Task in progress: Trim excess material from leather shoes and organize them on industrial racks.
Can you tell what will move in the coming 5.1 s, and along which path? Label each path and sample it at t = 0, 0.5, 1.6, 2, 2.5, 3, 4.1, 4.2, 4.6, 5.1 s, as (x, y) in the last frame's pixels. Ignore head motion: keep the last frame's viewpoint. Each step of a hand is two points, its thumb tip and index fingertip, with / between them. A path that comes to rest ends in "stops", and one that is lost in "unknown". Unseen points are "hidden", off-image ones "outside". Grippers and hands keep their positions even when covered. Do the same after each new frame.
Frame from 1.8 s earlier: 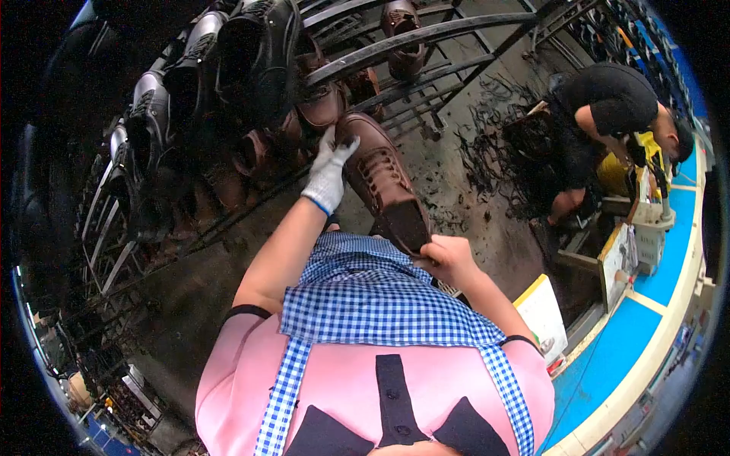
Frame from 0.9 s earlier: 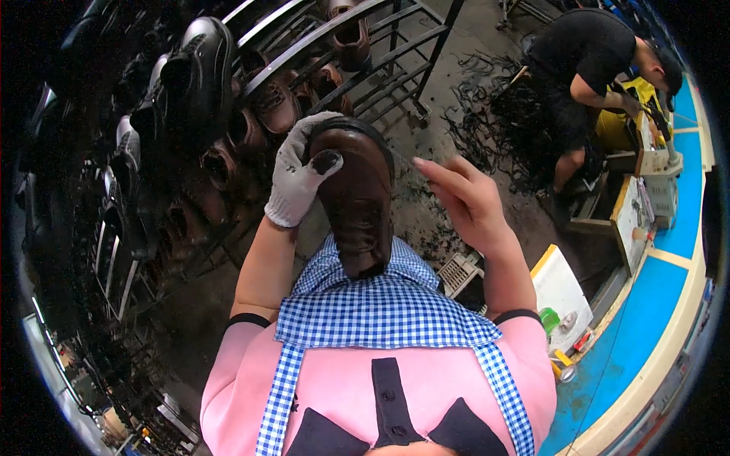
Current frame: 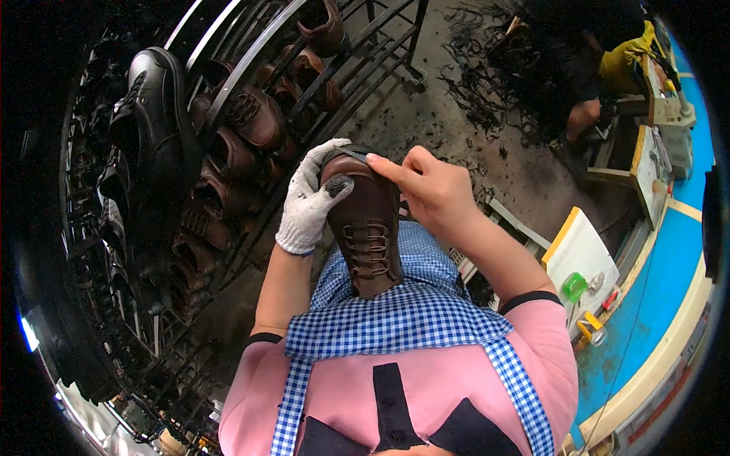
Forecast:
dark brown leather shoe: (365, 220) (357, 221) (354, 225) (350, 226) (349, 227) (347, 230) (346, 226) (348, 225) (362, 215) (393, 182)
trimming knife: (367, 158) (360, 160) (387, 171) (377, 176) (349, 171) (351, 173) (361, 173) (365, 174) (425, 147) hidden
left hand: (354, 185)/(344, 143) (344, 183)/(331, 148) (346, 192)/(331, 153) (336, 196)/(320, 154) (331, 195)/(316, 161) (325, 195)/(312, 163) (325, 191)/(312, 158) (328, 186)/(317, 156) (353, 172)/(344, 138) (398, 121)/(403, 102)
right hand: (410, 182)/(373, 160) (397, 178)/(367, 161) (437, 193)/(396, 177) (413, 193)/(385, 174) (389, 189)/(359, 173) (388, 191)/(362, 177) (392, 190)/(370, 173) (395, 190)/(373, 174) (429, 178)/(423, 154) (521, 250)/(510, 241)

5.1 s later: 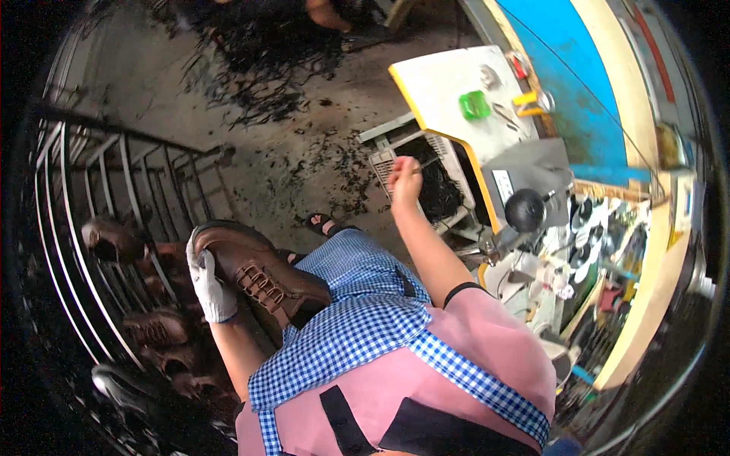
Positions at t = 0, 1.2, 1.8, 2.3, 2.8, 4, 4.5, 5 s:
dark brown leather shoe: (258, 274) (273, 268) (264, 283) (257, 296) (258, 295) (268, 280) stops
trimming knife: hidden (438, 107) (271, 121) (289, 348) (287, 331) (378, 152) (528, 124) (390, 92)
long thin metal strip: hidden (391, 89) (227, 209) (215, 295) (216, 286) (287, 169) (518, 118) hidden
left hand: (206, 248)/(196, 230) (233, 240)/(217, 212) unknown
right hand: (411, 158)/(396, 163) (427, 96)/(418, 96) (253, 163)/(253, 160) (278, 311)/(244, 315) (277, 299)/(243, 297) (335, 166)/(333, 163) (522, 124)/(524, 126) (392, 104)/(387, 94)

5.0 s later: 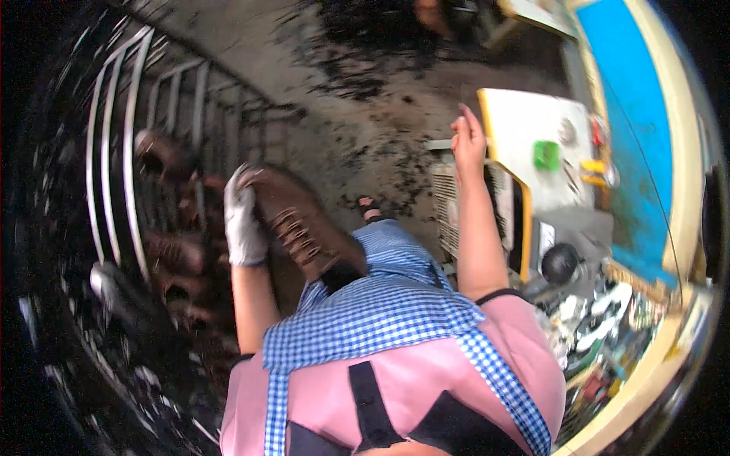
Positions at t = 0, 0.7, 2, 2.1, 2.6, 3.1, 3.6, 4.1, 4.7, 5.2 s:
dark brown leather shoe: (302, 228) (270, 249) (264, 253) (264, 253) (265, 254) (269, 259) (271, 259) (254, 228) (278, 215) (225, 211)
trimming knife: (463, 108) (245, 202) (250, 200) (252, 197) (246, 187) (249, 207) (254, 210) (340, 203) (324, 168) (307, 145)
left hand: (249, 187)/(246, 168) (237, 227)/(224, 201) (244, 228)/(228, 201) unknown
right hand: (461, 119)/(459, 108) (282, 198)/(247, 201) (294, 194)/(251, 201) (296, 195)/(255, 201) (284, 189)/(246, 192) (292, 212)/(251, 210) (296, 206)/(254, 212) (349, 243)/(325, 183) (313, 198)/(314, 165) (301, 199)/(296, 146)

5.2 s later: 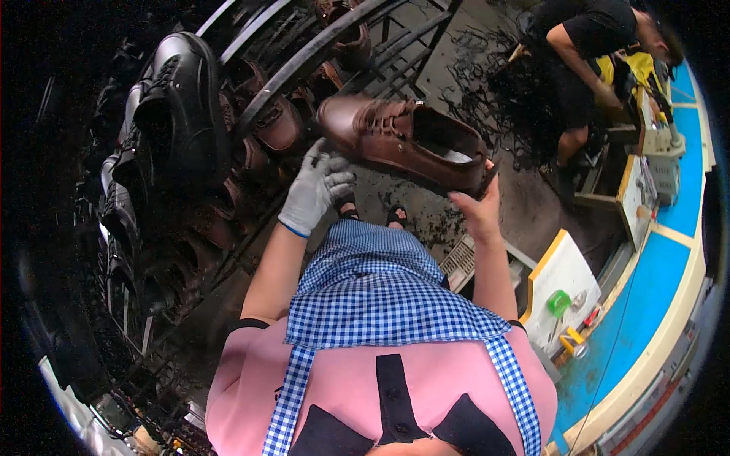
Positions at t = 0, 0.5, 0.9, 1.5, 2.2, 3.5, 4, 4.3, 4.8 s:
dark brown leather shoe: (405, 142) (308, 79) (300, 76) stops
dark brown leather shoe: (347, 34) (347, 34) (341, 16) (429, 166) (424, 197) (405, 228) (400, 225) (385, 184) (424, 187)
trimming knife: (492, 169) (358, 120) (419, 155) hidden hidden (443, 193) (460, 198) (471, 218) (485, 243)
left hand: (322, 157)/(326, 144) (324, 138)/(306, 114) (353, 61)/(351, 44) (400, 179)/(402, 142) (390, 179)/(380, 125) (422, 217)/(425, 168) (415, 208)/(415, 160) (373, 127)/(368, 95) (384, 126)/(368, 94)
right hand: (451, 196)/(475, 156) (343, 130)/(363, 106) (408, 156)/(393, 158) (447, 214)/(428, 207) (471, 239)/(467, 216) (472, 229)/(455, 199) (474, 228)/(469, 201) (441, 246)/(464, 203) (454, 257)/(479, 224)

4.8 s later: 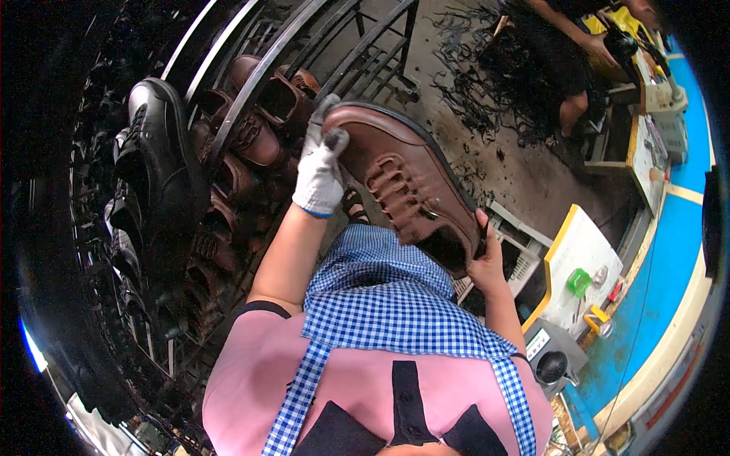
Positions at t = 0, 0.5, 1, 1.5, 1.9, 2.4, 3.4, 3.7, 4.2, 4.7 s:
dark brown leather shoe: (401, 185) (414, 184) (385, 209) (388, 203) (423, 161) (417, 126) (321, 56) stops
tan leather shoe: (302, 83) (302, 83) (302, 83) (302, 83) (302, 83) (302, 83) (328, 111) (373, 137) (395, 160) (414, 181)
trimming knife: (484, 231) (485, 230) (445, 206) (478, 196) (502, 189) (504, 159) (431, 175) (416, 179) (434, 181) hidden
left hand: (346, 130)/(330, 100) (346, 128)/(348, 116) (330, 133)/(337, 121) (312, 126)/(333, 124) (338, 117)/(343, 113) (327, 141)/(343, 137) (330, 134)/(317, 119) (369, 175)/(368, 160) (401, 214)/(412, 200) (375, 169)/(355, 140)
right hand: (453, 250)/(475, 212) (449, 253)/(473, 198) (429, 225)/(425, 194) (482, 199)/(484, 194) (466, 219)/(484, 172) (475, 174)/(473, 161) (420, 212)/(412, 217) (399, 188)/(403, 175) (430, 195)/(429, 186) (476, 217)/(445, 208)

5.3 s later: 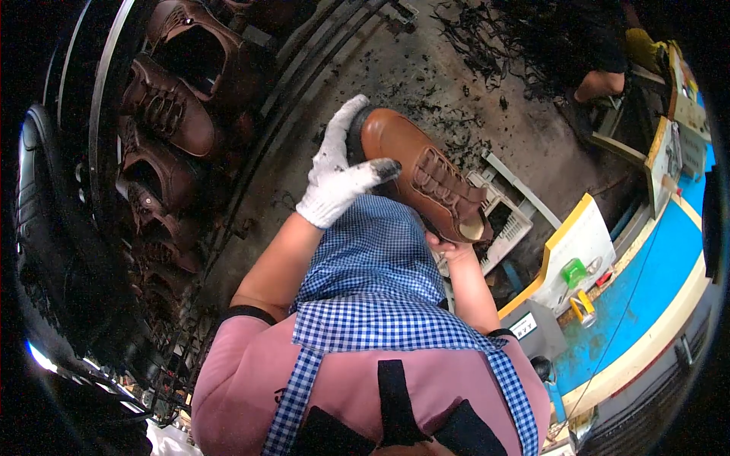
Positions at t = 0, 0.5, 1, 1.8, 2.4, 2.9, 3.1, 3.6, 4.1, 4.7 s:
tan leather shoe: (420, 177) (322, 67) (304, 49) (304, 49) (304, 49) (304, 49) (304, 49) (304, 49) (304, 49) hidden
tan leather shoe: hidden hidden (308, 106) (388, 167) (348, 166) (281, 96) (285, 91) (285, 91) (285, 91) hidden
tan leather shoe: hidden hidden hidden (245, 125) (250, 130) (252, 132) (271, 138) (358, 165) (406, 198) (359, 192)
trimming knife: hidden (364, 66) (360, 112) hidden hidden hidden (331, 129) hidden hidden hidden
left hand: (393, 167)/(357, 102) (271, 107)/(251, 108) (299, 124)/(291, 117) (376, 244)/(388, 222) (290, 147)/(265, 132) (256, 152)/(245, 141) (280, 164)/(273, 159) (361, 214)/(364, 195) (349, 184)/(326, 138) (298, 150)/(294, 135)
right hand: (469, 199)/(441, 189) (365, 68)/(347, 89) (350, 112)/(340, 117) (435, 202)/(415, 202) (403, 184)/(388, 187) (305, 84)/(296, 100) (328, 129)/(324, 135) (401, 187)/(393, 177) (468, 228)/(442, 205) (416, 208)/(382, 214)

